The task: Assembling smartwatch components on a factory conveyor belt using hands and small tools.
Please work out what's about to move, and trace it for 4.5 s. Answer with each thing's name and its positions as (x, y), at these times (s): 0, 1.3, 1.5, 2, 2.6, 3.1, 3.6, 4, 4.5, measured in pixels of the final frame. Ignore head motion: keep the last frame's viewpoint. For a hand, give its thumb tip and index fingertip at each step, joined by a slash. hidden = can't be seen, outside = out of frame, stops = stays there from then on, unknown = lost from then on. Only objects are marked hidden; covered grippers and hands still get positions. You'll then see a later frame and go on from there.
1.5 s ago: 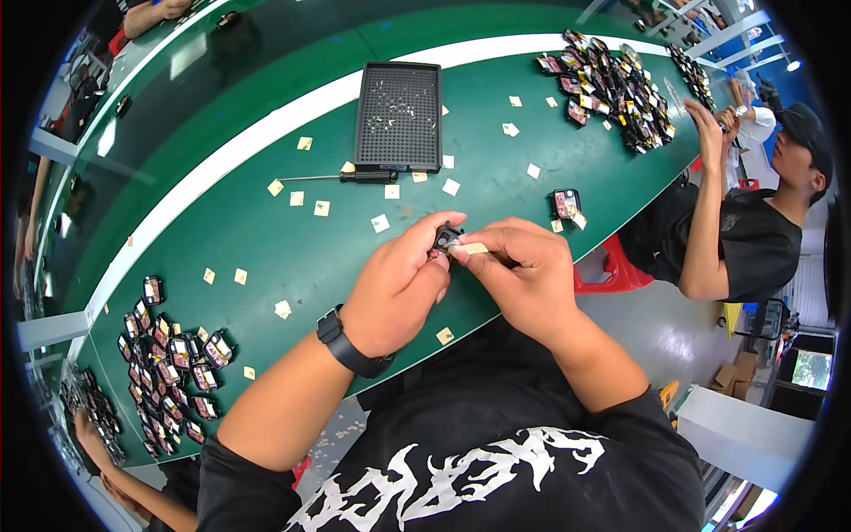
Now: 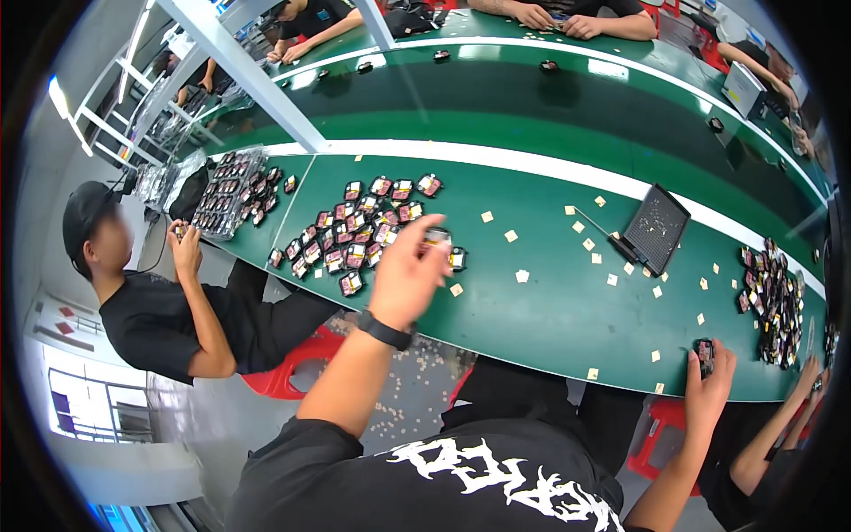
black smartwatch case with battery: (705, 356) (668, 357) (617, 357) (597, 342) (604, 351) stops
thin metal tweezers: hidden hidden hidden hidden (620, 387) (627, 385) (597, 392) hidden hidden
small yellow adhesive backing square: hidden (691, 380) (636, 381) hidden hidden hidden hidden hidden hidden
small yellow adhesive backing square: hidden hidden hidden (599, 339) (600, 343) (601, 346) (615, 350) (625, 353) (638, 357)
left hand: (445, 246)/(441, 220) (476, 233)/(468, 205) (617, 363)/(630, 341) (596, 352)/(608, 325) (596, 355)/(611, 335) (596, 356)/(609, 341) (600, 350)/(613, 337) (605, 347)/(620, 337) (602, 353)/(618, 347)
right hand: (696, 360)/(716, 340) (652, 380)/(674, 334) (605, 384)/(625, 335) (621, 360)/(614, 374) (613, 364)/(614, 365) (610, 362)/(622, 366) (603, 379)/(616, 354) (613, 367)/(618, 353) (619, 360)/(614, 361)

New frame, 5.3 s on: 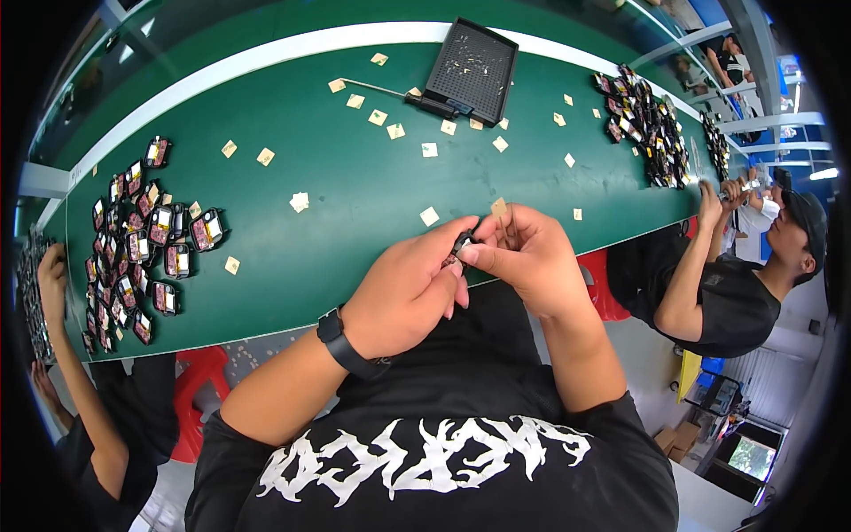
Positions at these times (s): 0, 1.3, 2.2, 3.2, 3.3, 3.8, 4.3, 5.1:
black smartwatch case with battery: (460, 247) (445, 251) (445, 304) hidden hidden hidden hidden hidden
small yellow adhesive backing square: (500, 207) (533, 222) (533, 222) hidden hidden hidden hidden hidden
left hand: (452, 269)/(472, 225) (447, 265)/(458, 214) (444, 340)/(438, 223) (119, 255)/(96, 246) (188, 241)/(160, 208) (446, 212)/(450, 171) (567, 146)/(533, 140) (463, 210)/(479, 166)
right hand: (469, 247)/(478, 236) (459, 275)/(459, 242) (524, 255)/(531, 277) (621, 157)/(624, 136) (617, 147)/(619, 127) (584, 159)/(579, 144) (625, 149)/(624, 136) (550, 223)/(546, 199)

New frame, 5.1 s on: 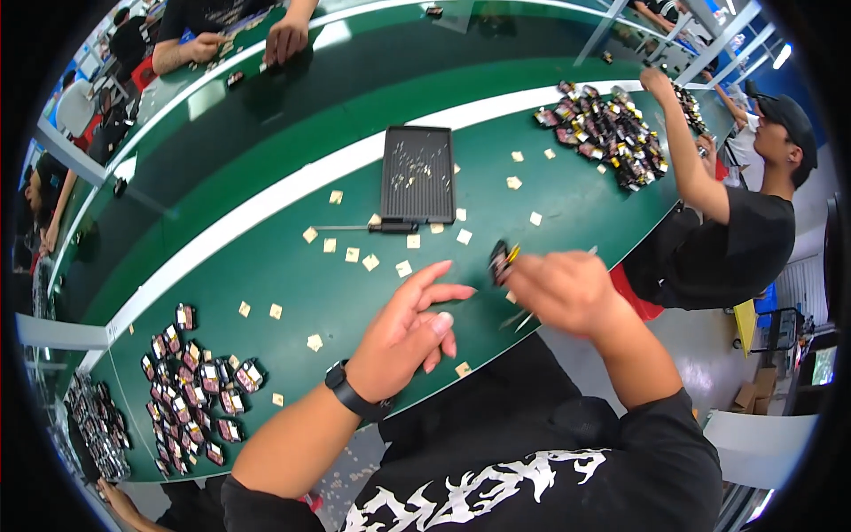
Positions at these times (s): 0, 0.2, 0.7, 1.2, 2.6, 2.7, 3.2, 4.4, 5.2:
black smartwatch case with battery: (501, 262) (446, 296) (444, 303) (436, 295) (433, 291) (434, 291) (429, 288) (430, 299) (432, 290)
thin metal tweezers: (532, 310) (488, 353) hidden hidden (488, 321) (495, 317) (495, 294) (489, 298) (485, 283)
left hand: (443, 316)/(449, 266) (441, 314)/(448, 275) (438, 317)/(445, 284) (432, 309)/(437, 280) (434, 304)/(441, 277) (430, 301)/(437, 277) (420, 292)/(439, 274) (432, 305)/(441, 285) (426, 304)/(436, 278)
right hand: (531, 289)/(517, 273) (489, 332)/(473, 318) (485, 299)/(496, 316) (485, 296)/(485, 314) (459, 303)/(478, 298) (457, 305)/(478, 300) (465, 307)/(478, 285) (451, 307)/(453, 298) (458, 296)/(457, 287)

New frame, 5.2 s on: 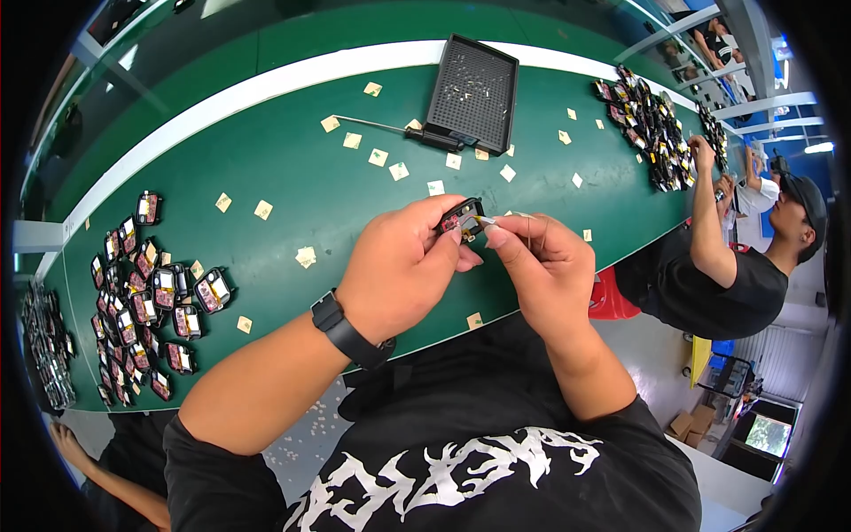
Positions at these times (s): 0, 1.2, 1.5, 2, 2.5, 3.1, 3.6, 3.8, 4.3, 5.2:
black smartwatch case with battery: (461, 221) (455, 237) (455, 232) (462, 253) (452, 260) (172, 330) (129, 287) hidden hidden hidden
black smartwatch case with battery: hidden hidden hidden hidden hidden hidden (592, 179) (569, 237) (399, 288) (418, 294)
thin metal tweezers: (524, 229) (511, 220) (524, 238) (544, 268) (616, 196) hidden hidden hidden hidden hidden
left hand: (452, 235)/(466, 209) (461, 251)/(476, 228) (451, 244)/(468, 215) (444, 267)/(468, 233) (446, 271)/(461, 246) (177, 333)/(162, 316) (135, 292)/(121, 285) (176, 280)/(150, 261) (418, 309)/(419, 256) (418, 309)/(416, 259)
right hand: (491, 235)/(490, 225) (469, 236)/(477, 226) (496, 223)/(487, 232) (512, 275)/(542, 277) (605, 199)/(610, 177) (624, 126)/(622, 114) (605, 194)/(604, 180) (575, 257)/(572, 244) (495, 313)/(482, 282) (445, 308)/(468, 303)

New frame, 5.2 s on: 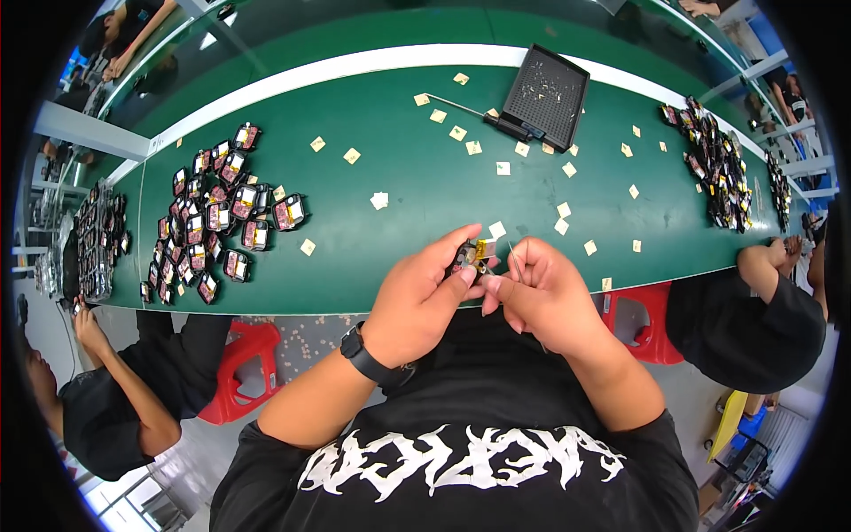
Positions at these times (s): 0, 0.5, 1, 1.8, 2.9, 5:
black smartwatch case with battery: (469, 259) (471, 263) (468, 270) (462, 274) (461, 275) hidden
left hand: (466, 271)/(474, 229) (470, 278)/(475, 231) (468, 279)/(475, 258) (465, 288)/(472, 254) (463, 286)/(470, 269) outside
right hand: (491, 277)/(513, 278) (490, 280)/(487, 240) (504, 286)/(495, 271) (483, 281)/(475, 285) (476, 276)/(478, 279) unknown

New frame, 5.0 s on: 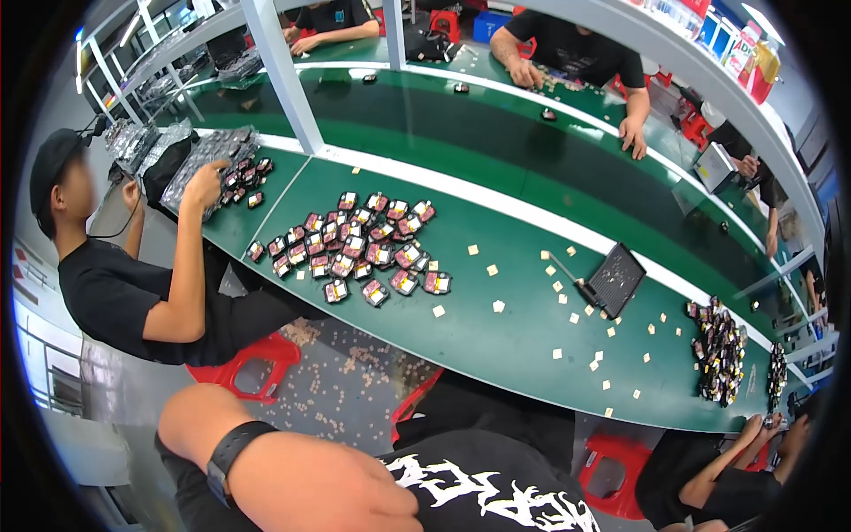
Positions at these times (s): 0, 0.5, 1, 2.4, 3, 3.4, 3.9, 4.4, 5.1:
black smartwatch case with battery: hidden hidden hidden (686, 354) (565, 359) (563, 352) (570, 358) (573, 354) (574, 363)
left hand: outside (473, 472)/(466, 459) (391, 425)/(387, 427) (334, 452)/(339, 454) (567, 368)/(587, 354) (563, 363)/(582, 345) (564, 366)/(579, 352) (567, 362)/(580, 345) (569, 365)/(579, 353)

